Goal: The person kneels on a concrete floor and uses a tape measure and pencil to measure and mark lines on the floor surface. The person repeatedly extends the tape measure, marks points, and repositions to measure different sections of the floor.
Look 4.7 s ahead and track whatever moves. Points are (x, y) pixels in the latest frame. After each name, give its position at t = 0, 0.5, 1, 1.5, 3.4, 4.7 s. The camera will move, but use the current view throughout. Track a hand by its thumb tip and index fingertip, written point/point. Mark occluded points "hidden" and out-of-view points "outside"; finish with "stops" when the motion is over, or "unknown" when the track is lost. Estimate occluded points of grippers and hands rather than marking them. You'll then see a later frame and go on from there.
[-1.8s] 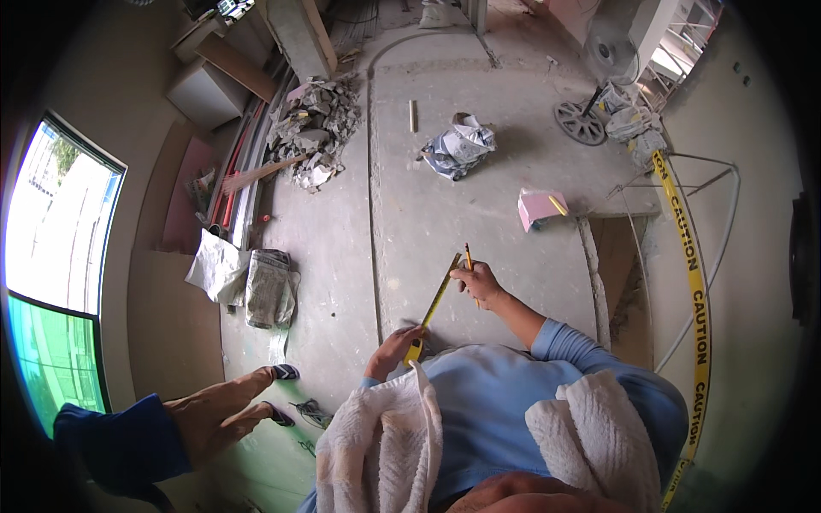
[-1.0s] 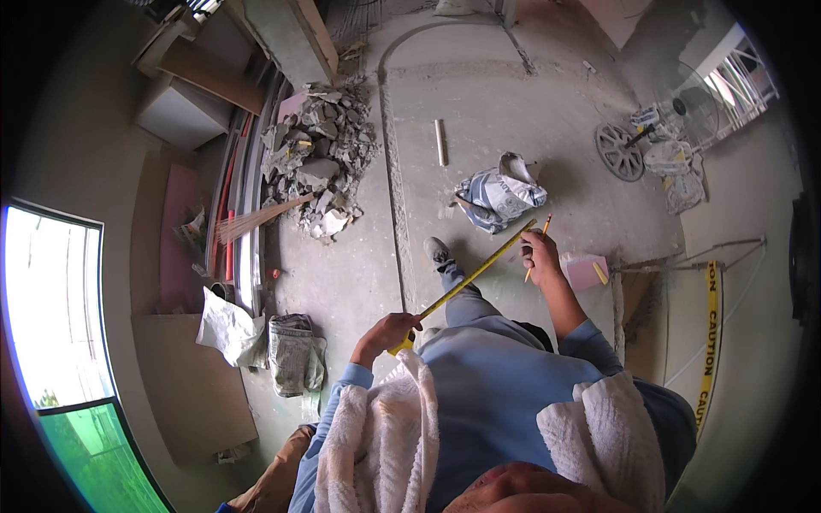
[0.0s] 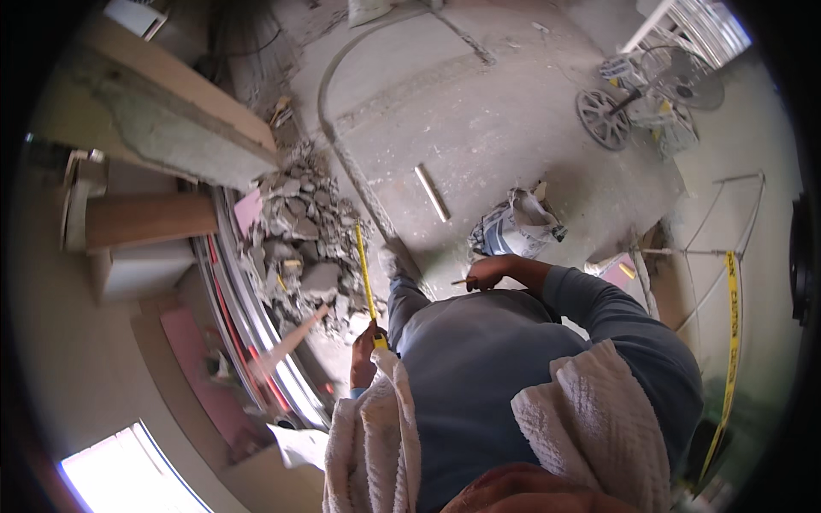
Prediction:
yellow tape measure: (380, 341) (311, 259) (289, 205) (314, 170) outside (566, 29)
yellow-orange pencil: (463, 281) hidden hidden hidden (575, 89) (574, 57)
left hand: (373, 328)/(382, 331) (312, 234)/(318, 246) (293, 187)/(297, 197) (320, 155)/(321, 168) outside (568, 30)/(569, 32)
right hand: (480, 290)/(468, 292) (415, 266)/(418, 270) (397, 228)/(399, 233) (389, 201)/(391, 206) (572, 88)/(573, 92) (570, 54)/(569, 57)

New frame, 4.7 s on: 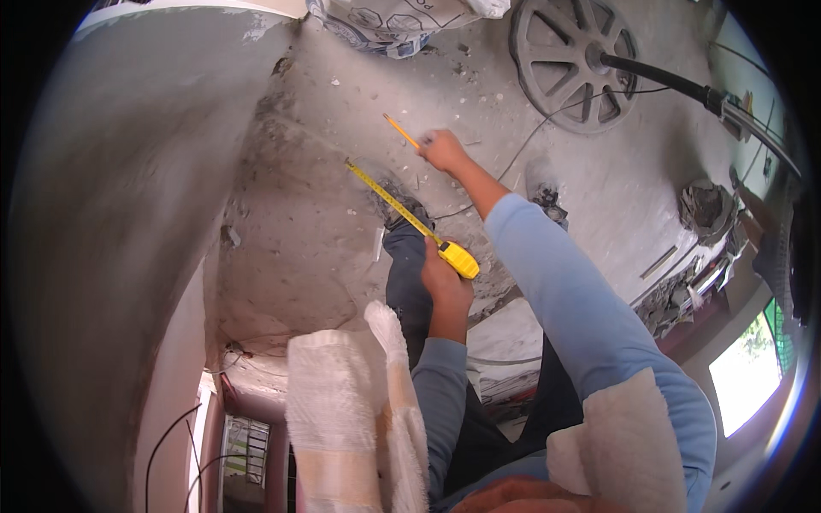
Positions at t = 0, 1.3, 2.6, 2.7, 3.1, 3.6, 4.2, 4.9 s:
yellow tape measure: (458, 259) (402, 203) (405, 207) (413, 215) (448, 277) (322, 295) (610, 372) (662, 400)
yellow-orange pencil: (404, 133) (303, 35) (301, 33) (298, 33) (447, 162) (613, 331) (588, 417) (648, 413)
left hand: (425, 238)/(448, 239) (431, 230)/(450, 217) (421, 225)/(446, 214) (418, 223)/(443, 214) (415, 243)/(437, 250) (322, 281)/(312, 275) (624, 372)/(616, 363) (658, 398)/(653, 394)
right hand: (415, 152)/(423, 148) (306, 52)/(308, 54) (299, 51)/(304, 56) (299, 48)/(306, 55) (461, 181)/(470, 179) (606, 345)/(605, 341) (586, 418)/(578, 416) (652, 411)/(651, 407)

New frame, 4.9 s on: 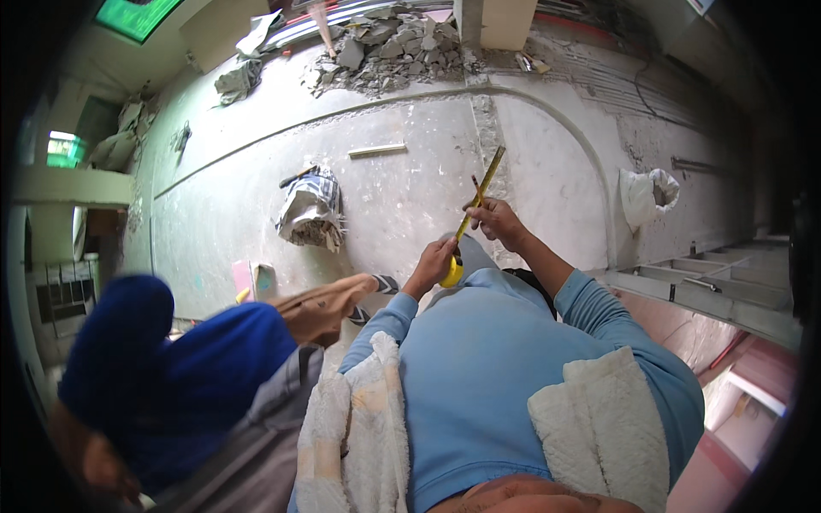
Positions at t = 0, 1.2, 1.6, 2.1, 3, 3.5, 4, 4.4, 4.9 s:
yellow tape measure: (452, 272) (336, 49) (340, 51) (322, 52) (399, 87) (388, 103) (412, 100) (386, 114) (398, 91)
yellow-orange pencil: (478, 190) (457, 101) (365, 86) (281, 85) (386, 157) (377, 197) (418, 127) (405, 138) (415, 193)
left hand: (455, 237)/(460, 253) (345, 56)/(343, 60) (334, 52)/(332, 55) (335, 51)/(332, 55) (410, 92)/(406, 95) (396, 111)/(391, 111) (416, 107)/(414, 108) (391, 122)/(392, 122) (395, 96)/(399, 95)
right hand: (470, 209)/(470, 216) (443, 88)/(432, 95) (302, 84)/(299, 88) (265, 93)/(267, 95) (377, 152)/(379, 162) (376, 185)/(373, 193) (418, 118)/(419, 120) (405, 129)/(403, 130) (419, 184)/(416, 184)

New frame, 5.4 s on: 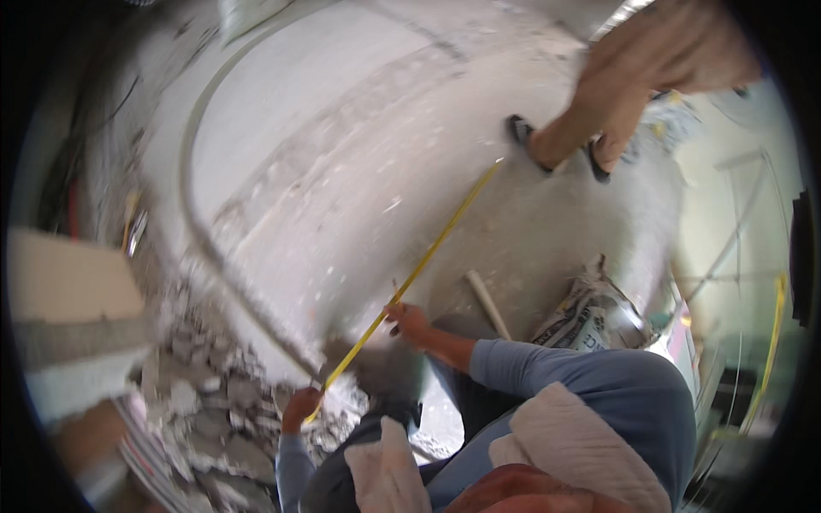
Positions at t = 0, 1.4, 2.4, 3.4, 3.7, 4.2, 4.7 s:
yellow tape measure: (312, 409) (328, 381) (320, 389) (322, 326) (294, 356) (260, 390) (270, 380)
yellow-orange pencil: (396, 295) (382, 310) (381, 288) (470, 167) (480, 158) (508, 140) (515, 135)
left hand: (322, 394)/(320, 398) (333, 375)/(333, 381) (325, 371)/(323, 377) (331, 318)/(327, 326) (301, 353)/(297, 361) (267, 388)/(264, 390) (280, 376)/(277, 380)
right hand: (389, 301)/(386, 308) (373, 323)/(374, 326) (370, 294)/(369, 300) (452, 168)/(447, 171) (462, 160)/(459, 163) (491, 142)/(487, 143) (498, 135)/(496, 137)

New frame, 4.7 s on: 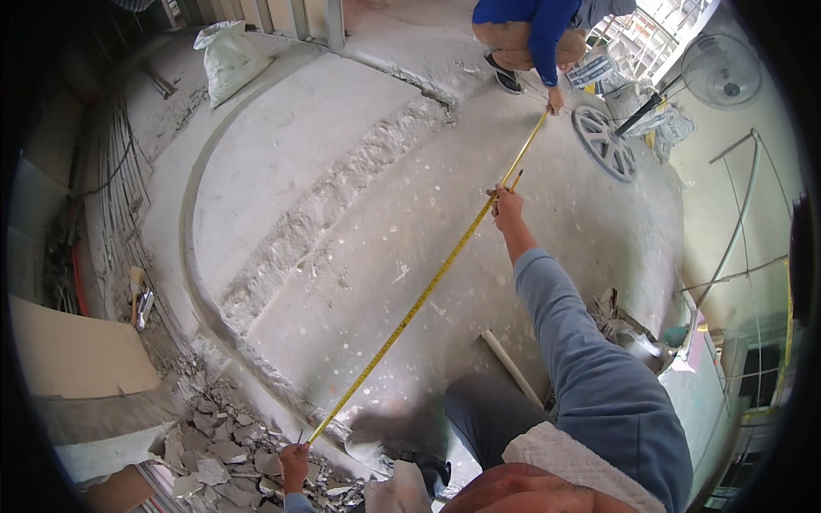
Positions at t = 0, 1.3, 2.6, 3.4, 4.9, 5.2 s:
yellow tape measure: (298, 455) (284, 443) (280, 441) (278, 438) (281, 429) (277, 431)
yellow-orange pencil: (514, 183) (479, 273) (479, 272) (468, 271) hidden (476, 270)
left hand: (306, 446)/(302, 449) (289, 438)/(287, 441) (285, 436)/(284, 439) (283, 431)/(279, 435) (287, 424)/(285, 427) (282, 421)/(280, 425)
right hand: (498, 185)/(495, 188) (474, 284)/(480, 283) (474, 284)/(481, 282) (470, 284)/(471, 283) (480, 281)/(486, 282) (477, 281)/(481, 281)

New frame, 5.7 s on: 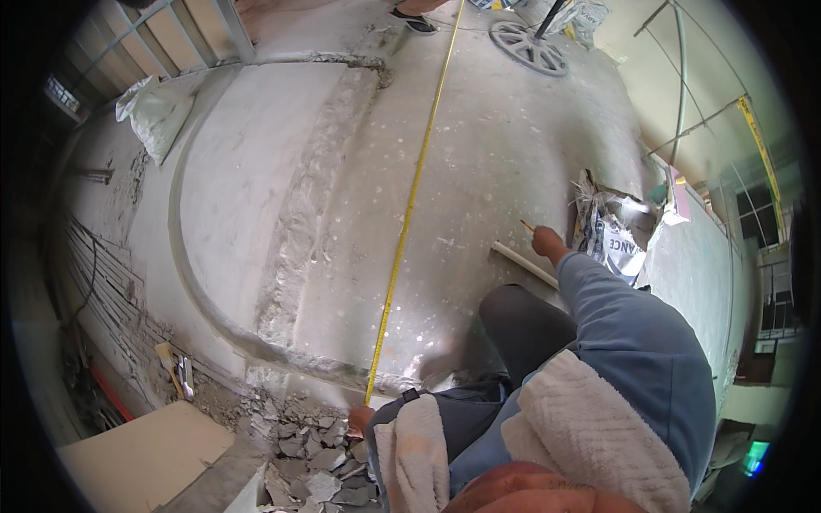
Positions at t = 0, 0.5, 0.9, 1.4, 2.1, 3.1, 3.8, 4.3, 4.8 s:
yellow-orange pencil: (529, 227) (534, 252) (504, 252) (498, 261) (496, 246) stops
right hand: (535, 239)/(535, 237) (542, 264)/(544, 263) (510, 265)/(514, 262) (503, 273)/(507, 267) (501, 261)/(502, 249) stops

